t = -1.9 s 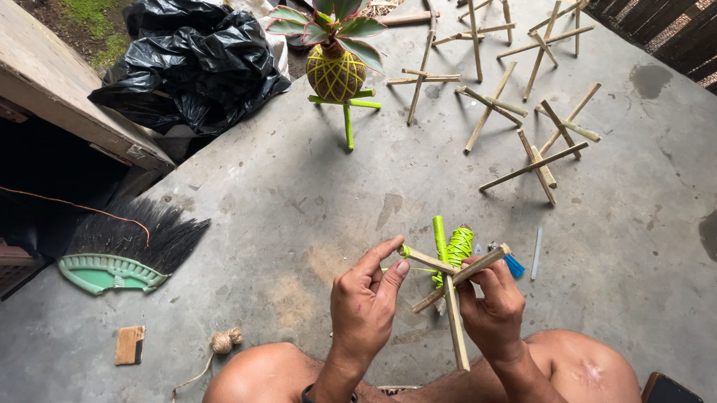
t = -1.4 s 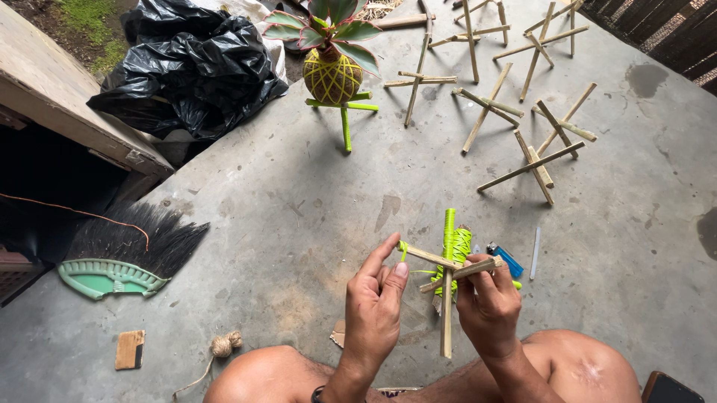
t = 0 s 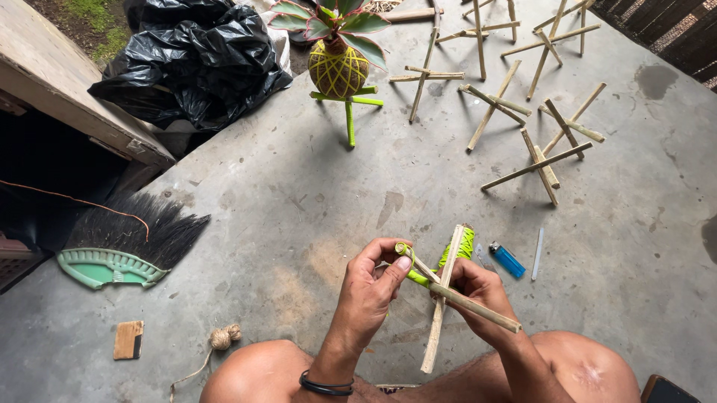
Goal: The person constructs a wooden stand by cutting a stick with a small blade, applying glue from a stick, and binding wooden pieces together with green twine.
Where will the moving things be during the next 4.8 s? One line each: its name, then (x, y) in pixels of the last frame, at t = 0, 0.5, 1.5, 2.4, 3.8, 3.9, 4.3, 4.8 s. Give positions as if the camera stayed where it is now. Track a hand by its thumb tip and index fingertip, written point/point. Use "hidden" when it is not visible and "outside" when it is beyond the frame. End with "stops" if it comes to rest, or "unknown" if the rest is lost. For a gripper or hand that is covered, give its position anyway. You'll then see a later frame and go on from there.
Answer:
wooden stick stand partly wrapped in green twine: (441, 289) (443, 288) (446, 284) (447, 287) (461, 283) (461, 283) (449, 277) (431, 286)
left hand: (408, 258)/(413, 248) (406, 257)/(403, 242) (387, 270)/(399, 239) (409, 255)/(405, 231) (411, 255)/(406, 255) (410, 256)/(404, 258) (404, 254)/(400, 254) (397, 251)/(387, 256)
right hand: (437, 289)/(441, 286) (439, 294)/(440, 287) (442, 288)/(447, 286) (433, 295)/(439, 290) (458, 275)/(469, 272) (460, 276)/(469, 271) (443, 287)/(452, 271) (442, 294)/(454, 294)

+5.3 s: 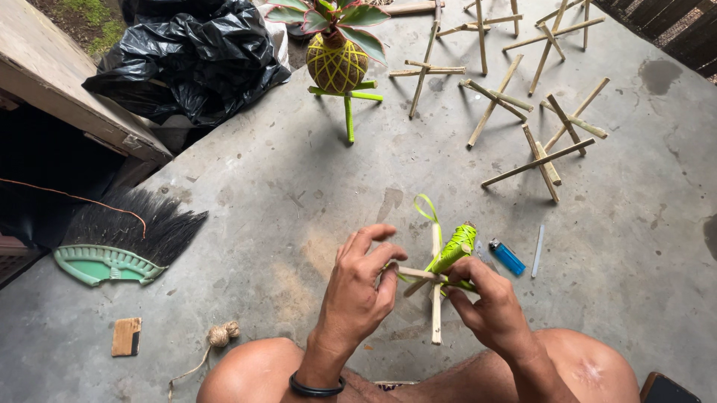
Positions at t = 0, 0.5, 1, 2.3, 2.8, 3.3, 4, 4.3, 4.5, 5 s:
wooden stick stand partly wrapped in green twine: (438, 279) (440, 272) (457, 297) (448, 270) (447, 267) (466, 261) (473, 266) stops
left hand: (395, 266)/(404, 253) (435, 280)/(398, 229) (413, 296)/(427, 235) (419, 262)/(420, 248) (412, 259)/(412, 240) (420, 260)/(409, 240) (411, 251)/(414, 249) (412, 262)/(410, 248) (415, 269)/(410, 249) (413, 265)/(410, 258)
right hand: (447, 289)/(451, 275) (452, 284)/(453, 267) (473, 307)/(478, 288) (458, 285)/(464, 270) (455, 284)/(456, 270) (466, 275)/(474, 273) (477, 271)/(483, 278) (476, 272)/(479, 277) stops

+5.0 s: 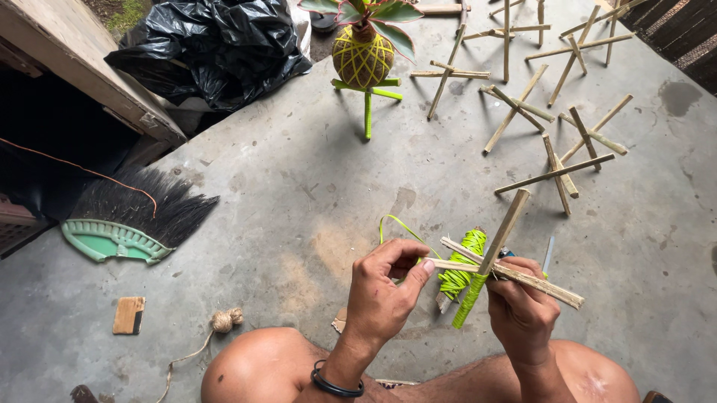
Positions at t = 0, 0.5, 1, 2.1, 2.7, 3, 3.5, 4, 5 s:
wooden stick stand partly wrapped in green twine: (484, 270) (482, 265) (476, 270) (480, 268) (481, 269) (482, 270) (484, 267) (478, 269) (459, 277)
left hand: (430, 261)/(427, 253) (420, 253)/(420, 260) (414, 254)/(417, 248) (419, 258)/(414, 266) (423, 259)/(421, 268) (421, 260)/(419, 264) (420, 260)/(418, 267) (424, 255)/(422, 264) (429, 247)/(428, 259)
right hand: (487, 277)/(489, 279) (489, 278)/(490, 278) (477, 278)/(485, 277) (484, 282)/(467, 263) (480, 280)/(470, 264) (483, 282)/(470, 266) (482, 280)/(470, 263) (475, 284)/(470, 264) (465, 293)/(464, 265)

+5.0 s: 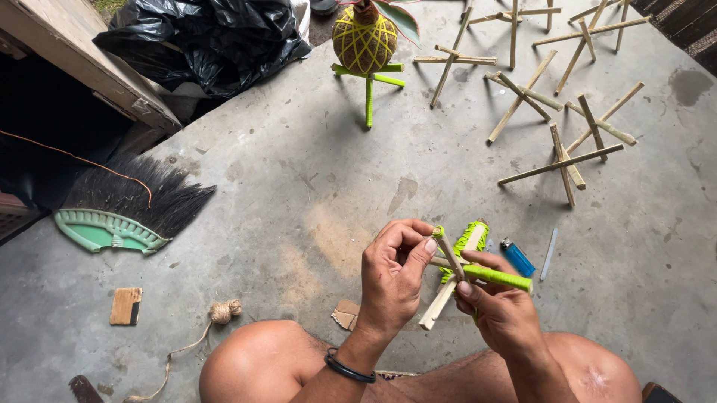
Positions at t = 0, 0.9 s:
wooden stick stand partly wrapped in green twine: (460, 270) (454, 287)
right hand: (466, 285)/(464, 256) (467, 297)/(453, 278)

